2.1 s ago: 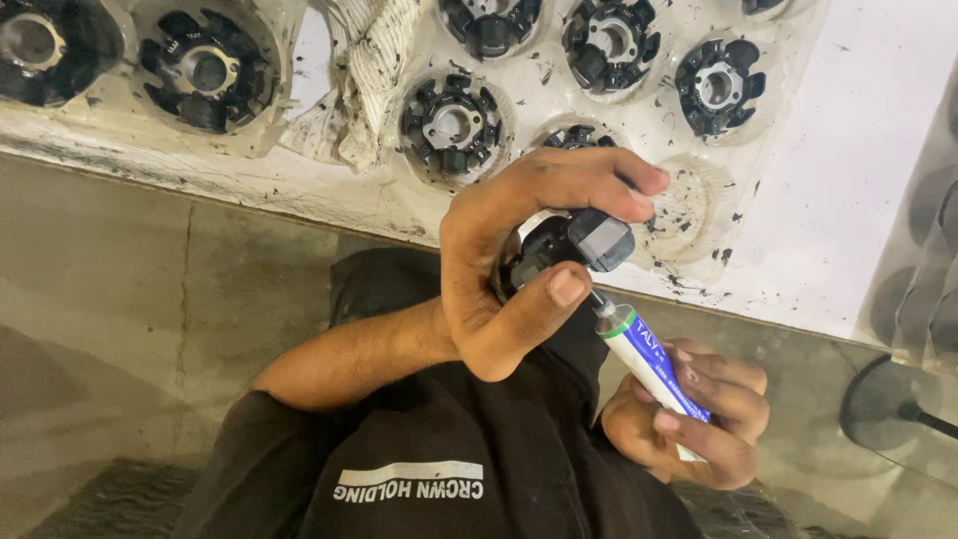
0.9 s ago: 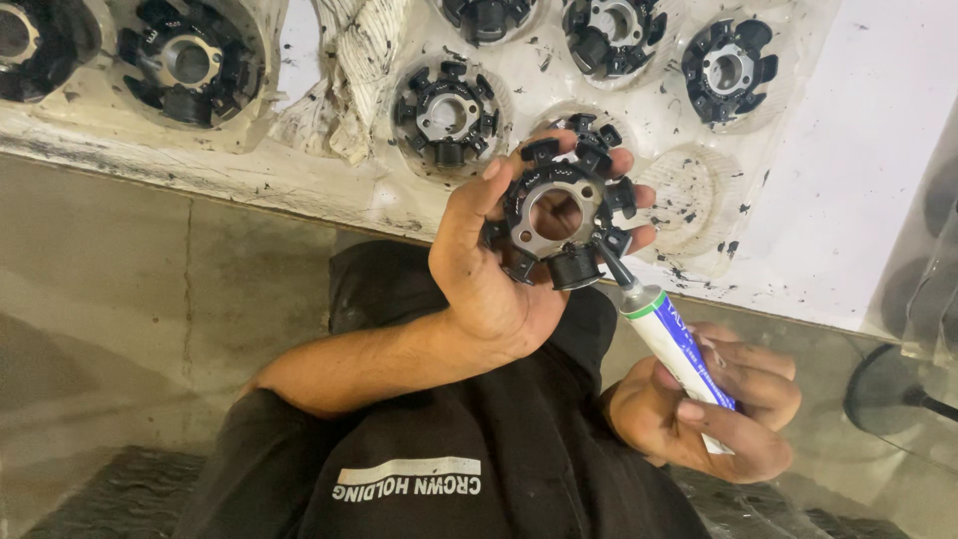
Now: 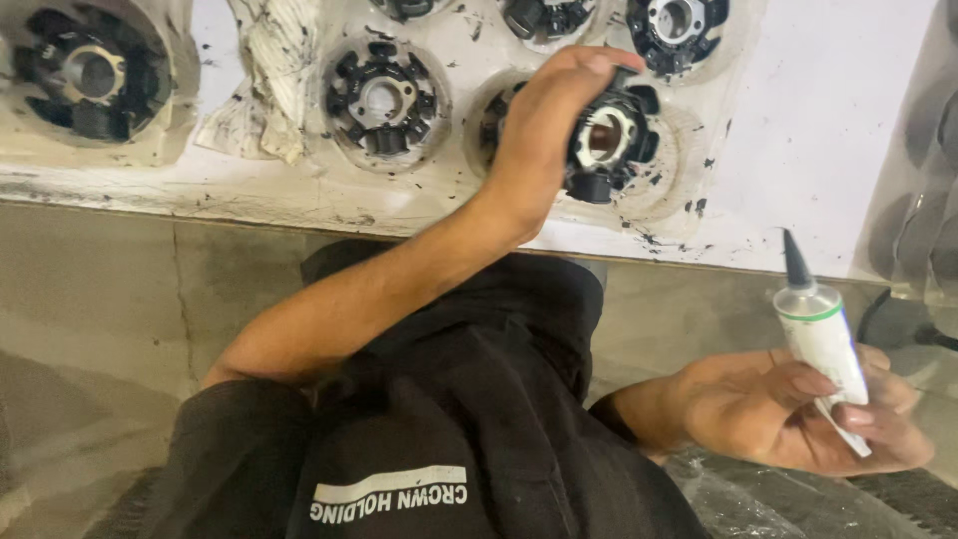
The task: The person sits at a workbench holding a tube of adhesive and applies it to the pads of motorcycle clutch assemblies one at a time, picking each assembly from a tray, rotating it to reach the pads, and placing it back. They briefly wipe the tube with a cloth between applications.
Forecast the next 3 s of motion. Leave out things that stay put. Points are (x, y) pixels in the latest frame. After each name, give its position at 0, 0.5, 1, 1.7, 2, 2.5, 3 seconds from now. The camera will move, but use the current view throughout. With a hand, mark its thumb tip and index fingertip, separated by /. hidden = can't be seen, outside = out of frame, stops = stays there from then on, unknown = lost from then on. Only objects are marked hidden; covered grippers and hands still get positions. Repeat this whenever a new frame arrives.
white and blue adhesive tube: (822, 341) (825, 341) (753, 290) (653, 322) (648, 314) (662, 309) (665, 311)
black clutch assembly with metal hub: (609, 138) (648, 151) stops
black clutch assembly with metal hub: (675, 21) (680, 22) (643, 186) (547, 217) (555, 182) (542, 165) (539, 175)
left hand: (604, 79)/(639, 79) (699, 64)/(676, 24) (608, 224)/(652, 102) (562, 236)/(607, 154) (549, 191)/(594, 135) (482, 142)/(551, 102) (466, 133)/(539, 128)
right hand: (818, 362)/(841, 404) (839, 372)/(858, 380) (759, 310)/(793, 323) (663, 308)/(693, 367) (669, 305)/(684, 365) (662, 308)/(700, 357) (673, 301)/(705, 365)

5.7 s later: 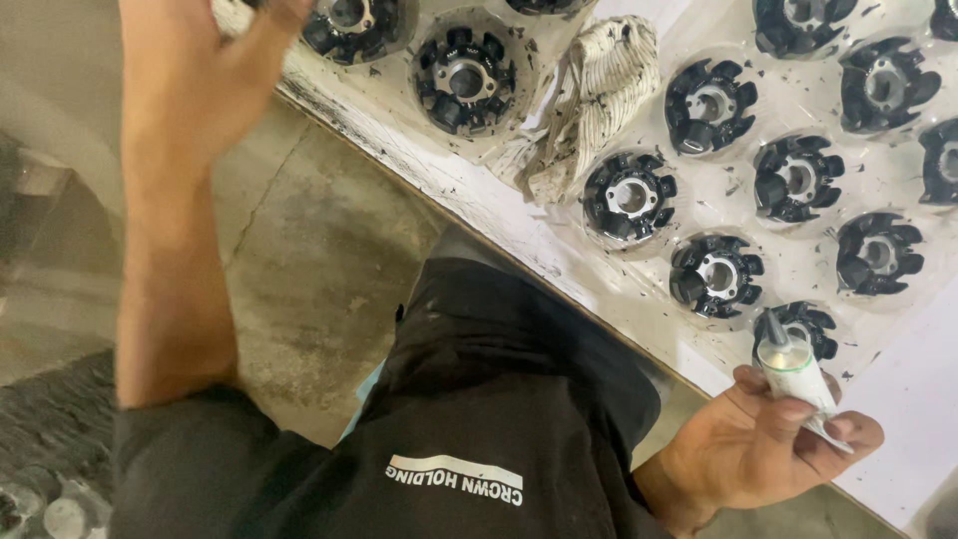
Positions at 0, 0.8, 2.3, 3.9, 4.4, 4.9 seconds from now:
white and blue adhesive tube: (793, 374) (724, 425) (741, 425) (729, 391) (735, 388) (739, 378)
black clutch assembly with metal hub: hidden (687, 286) (665, 276) hidden hidden hidden
right hand: (802, 407)/(823, 416) (739, 428)/(761, 483) (758, 431)/(769, 488) (739, 409)/(773, 453) (752, 405)/(785, 434) (745, 395)/(782, 427)

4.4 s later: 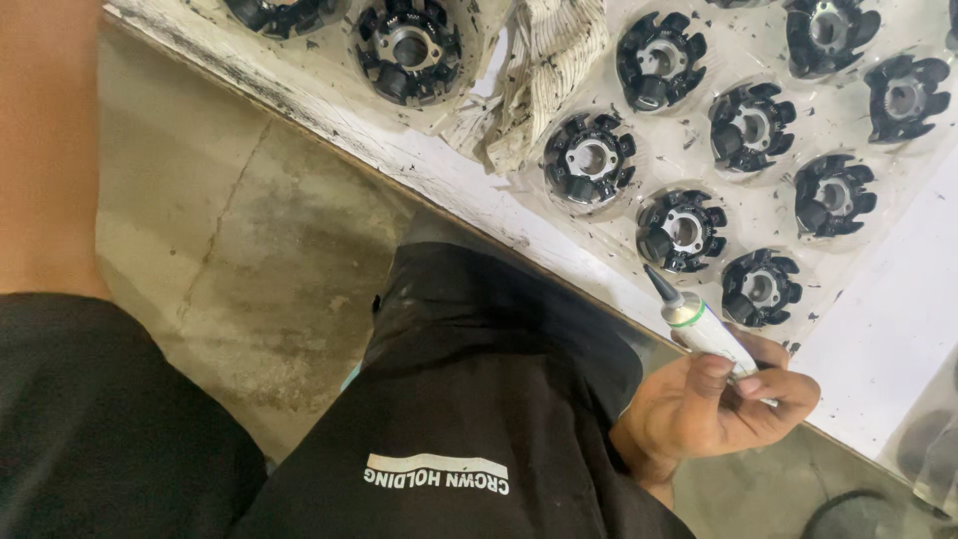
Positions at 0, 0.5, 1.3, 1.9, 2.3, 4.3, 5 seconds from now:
white and blue adhesive tube: (707, 335) (710, 325) (668, 370) (671, 374) (684, 369) (691, 342) (765, 391)
black clutch assembly with metal hub: hidden outside (615, 257) (626, 237) (601, 224) hidden hidden
right hand: (724, 349)/(758, 374) (716, 340)/(754, 368) (681, 368)/(715, 419) (684, 385)/(702, 432) (697, 373)/(721, 429) (692, 353)/(730, 398) (768, 408)/(793, 444)

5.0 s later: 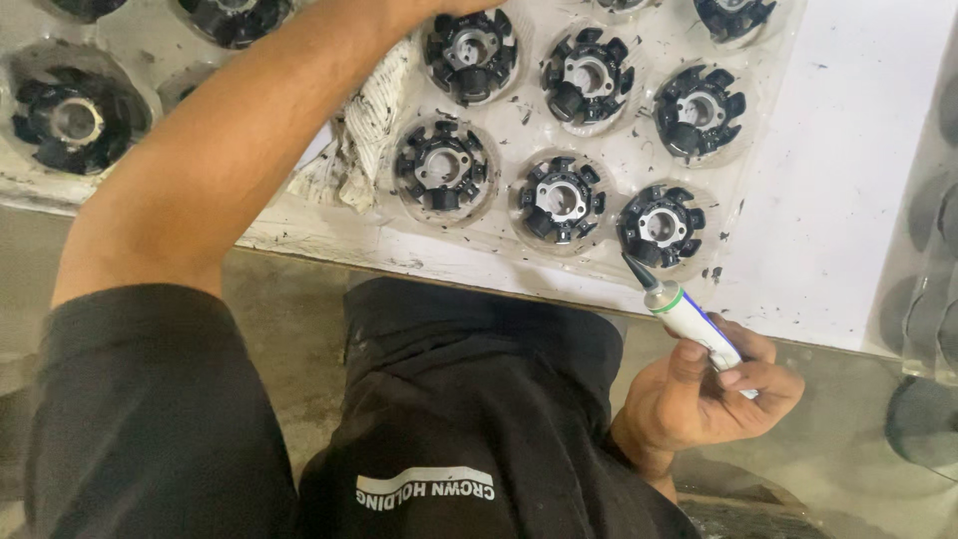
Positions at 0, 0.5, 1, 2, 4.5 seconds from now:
white and blue adhesive tube: (692, 325) (658, 316) (638, 338) (639, 336) (680, 320)
black clutch assembly with metal hub: hidden (483, 155) (540, 222) (544, 209) outside
right hand: (693, 342)/(738, 368) (660, 327)/(716, 351) (632, 333)/(684, 379) (644, 321)/(671, 386) (686, 332)/(720, 372)

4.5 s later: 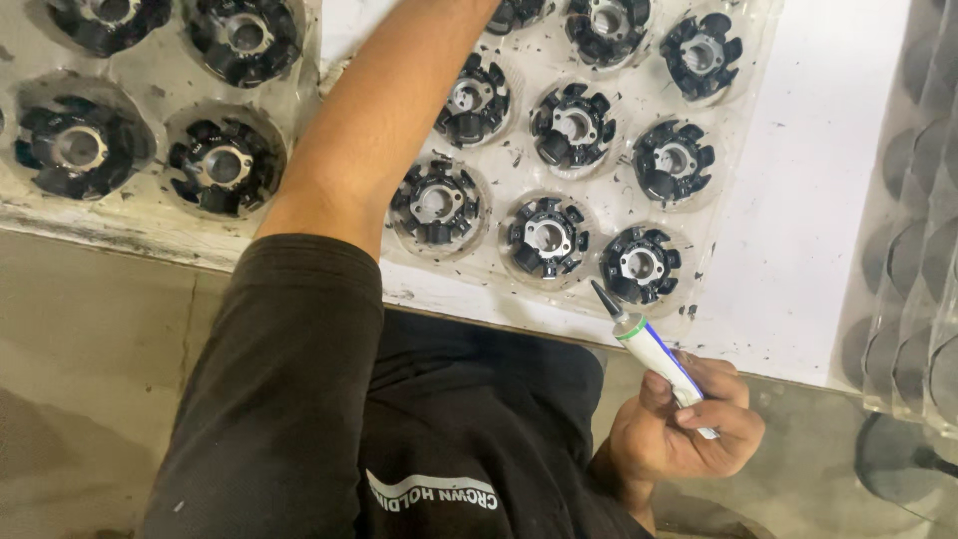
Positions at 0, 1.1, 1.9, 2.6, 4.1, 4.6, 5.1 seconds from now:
white and blue adhesive tube: (656, 356) (621, 382) (616, 388) (627, 381) (619, 386) (622, 385) (633, 392)
left hand: (588, 88)/(571, 18) (510, 304)/(545, 248) (521, 287)/(549, 242) (470, 238)/(517, 230) unknown
right hand: (661, 368)/(693, 408) (613, 383)/(666, 424) (621, 371)/(644, 433) (629, 362)/(660, 427) (621, 393)/(655, 434) (624, 389)/(658, 434) (636, 399)/(666, 435)

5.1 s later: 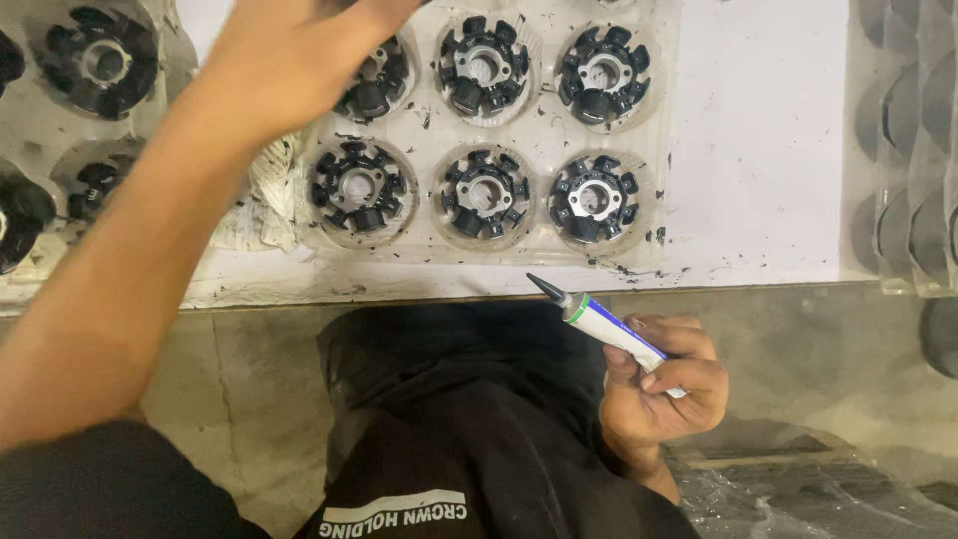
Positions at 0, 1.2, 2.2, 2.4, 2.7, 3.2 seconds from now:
white and blue adhesive tube: (611, 331) (575, 380) (582, 360) (583, 359) (586, 353) (590, 343)
black clutch assembly with metal hub: hidden (371, 315) (437, 286) (439, 281) (438, 255) (448, 255)
right hand: (614, 338)/(653, 369) (572, 389)/(634, 410) (592, 371)/(620, 408) (597, 368)/(625, 407) (580, 349)/(622, 404) (591, 330)/(628, 384)

